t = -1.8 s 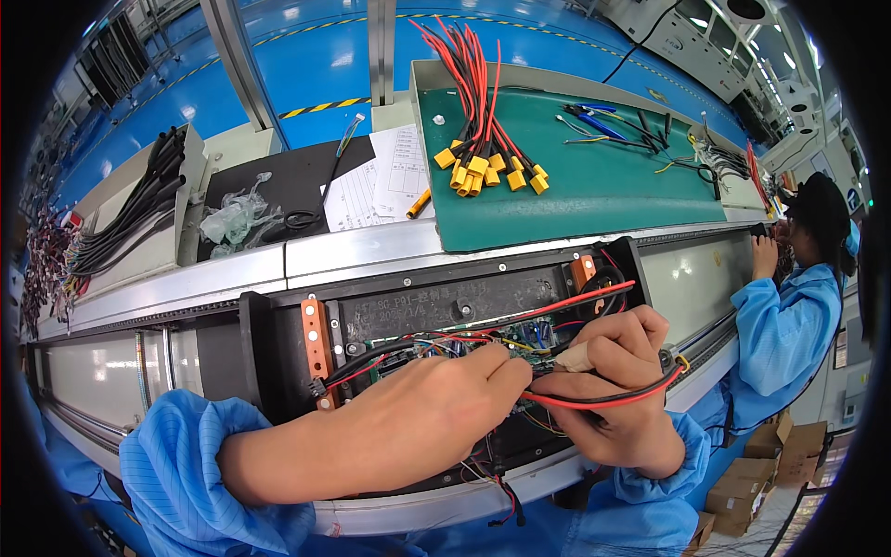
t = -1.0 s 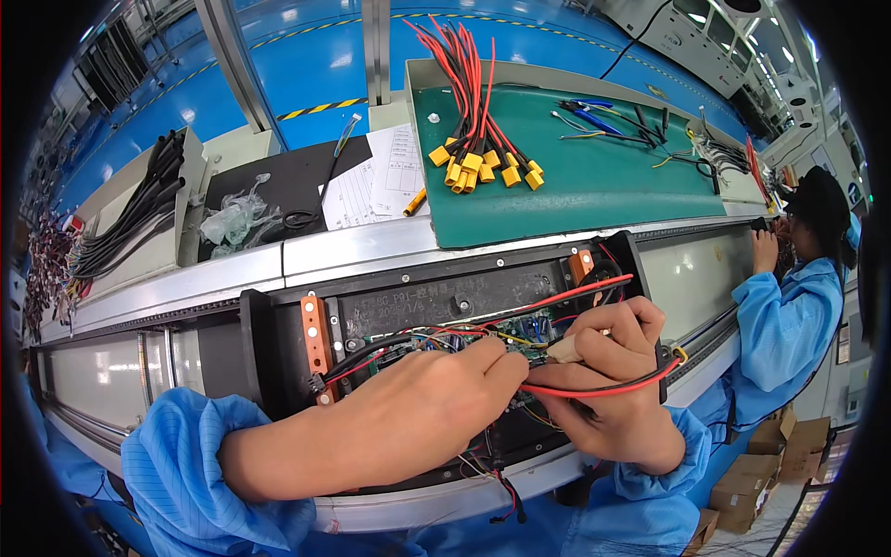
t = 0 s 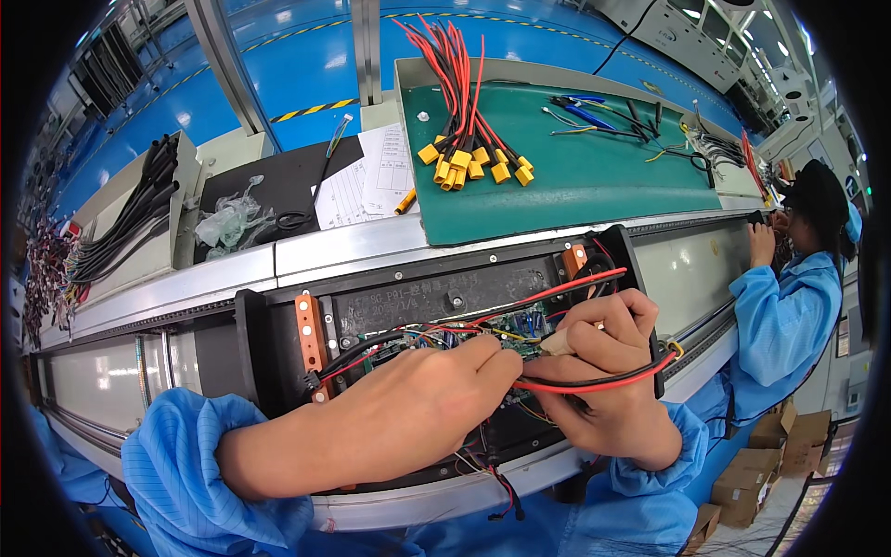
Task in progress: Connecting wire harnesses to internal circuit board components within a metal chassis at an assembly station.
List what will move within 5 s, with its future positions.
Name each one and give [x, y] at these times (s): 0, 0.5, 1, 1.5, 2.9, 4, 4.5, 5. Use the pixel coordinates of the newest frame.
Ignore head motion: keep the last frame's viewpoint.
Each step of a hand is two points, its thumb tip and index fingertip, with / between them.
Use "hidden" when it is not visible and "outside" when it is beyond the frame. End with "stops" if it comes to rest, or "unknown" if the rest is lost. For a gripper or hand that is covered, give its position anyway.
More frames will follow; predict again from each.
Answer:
red and black cable with yellow connector: [603, 383] [602, 381] [604, 380] [606, 386] [587, 349] [596, 351] [594, 358] [584, 370]
left hand: [475, 394]/[489, 381] [471, 392]/[483, 382] [475, 391]/[485, 383] [500, 388]/[497, 382] [482, 391]/[494, 378] [505, 379]/[512, 371] [507, 380]/[515, 371] [345, 397]/[356, 386]
right hand: [543, 386]/[527, 372] [545, 384]/[529, 371] [545, 384]/[533, 371] [540, 388]/[533, 377] [646, 302]/[637, 281] [648, 334]/[645, 323] [643, 345]/[636, 329] [648, 440]/[643, 427]

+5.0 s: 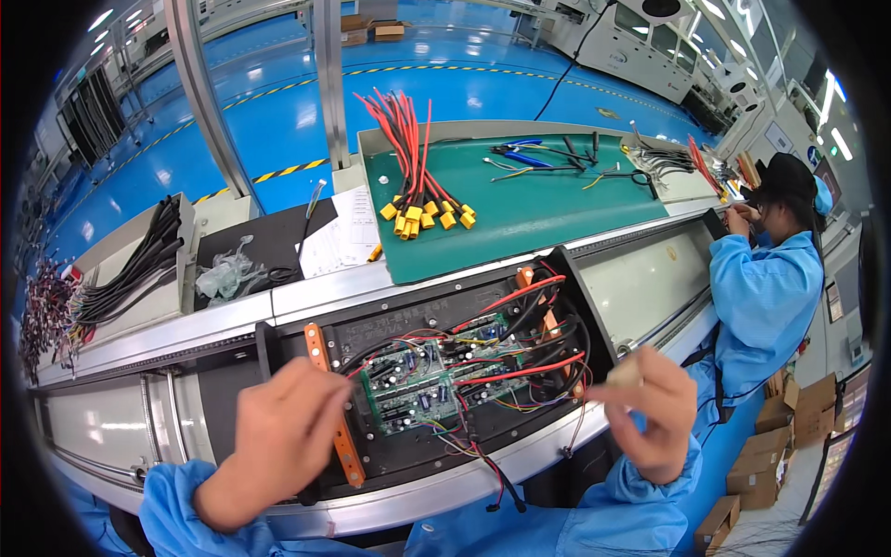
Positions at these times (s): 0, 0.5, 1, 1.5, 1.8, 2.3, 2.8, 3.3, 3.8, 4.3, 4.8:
red and black cable with yellow connector: [536, 369] [536, 369] [536, 369] [551, 363] [552, 363] [550, 364] [550, 364] [548, 357] [556, 337] [554, 335] [549, 332]
left hand: [338, 402]/[346, 389] [254, 425]/[261, 416] [296, 414]/[303, 410] [477, 383]/[476, 379] [482, 381]/[485, 375] [477, 380]/[480, 373] [477, 381]/[478, 376] [475, 381]/[478, 376] [474, 380]/[477, 375] [473, 381]/[476, 374] [436, 388]/[444, 369]
right hand: [600, 416]/[588, 402] [521, 487]/[510, 476] [568, 365]/[564, 354] [602, 360]/[600, 350] [588, 364]/[583, 354] [585, 362]/[581, 351] [591, 362]/[585, 348] [588, 360]/[585, 359] [586, 367]/[584, 367] [590, 367]/[584, 370] [627, 350]/[615, 345]

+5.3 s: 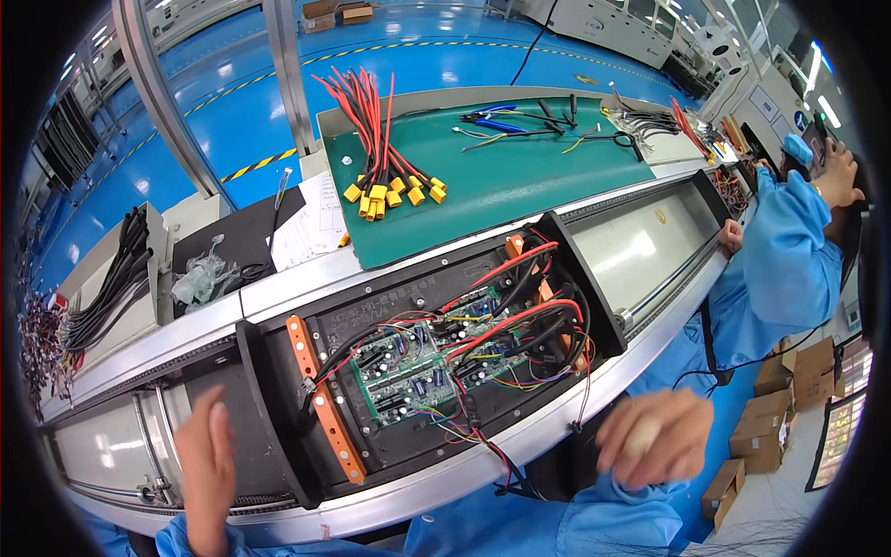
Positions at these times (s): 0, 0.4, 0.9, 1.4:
black fixture tray with circuit board: [443, 354] [443, 354] [512, 324] [601, 273]
left hand: [214, 410]/[222, 406] [271, 438]/[283, 444] [353, 413]/[358, 422] [517, 333]/[506, 351]
right hand: [671, 460]/[632, 474] outside outside [368, 554]/outside

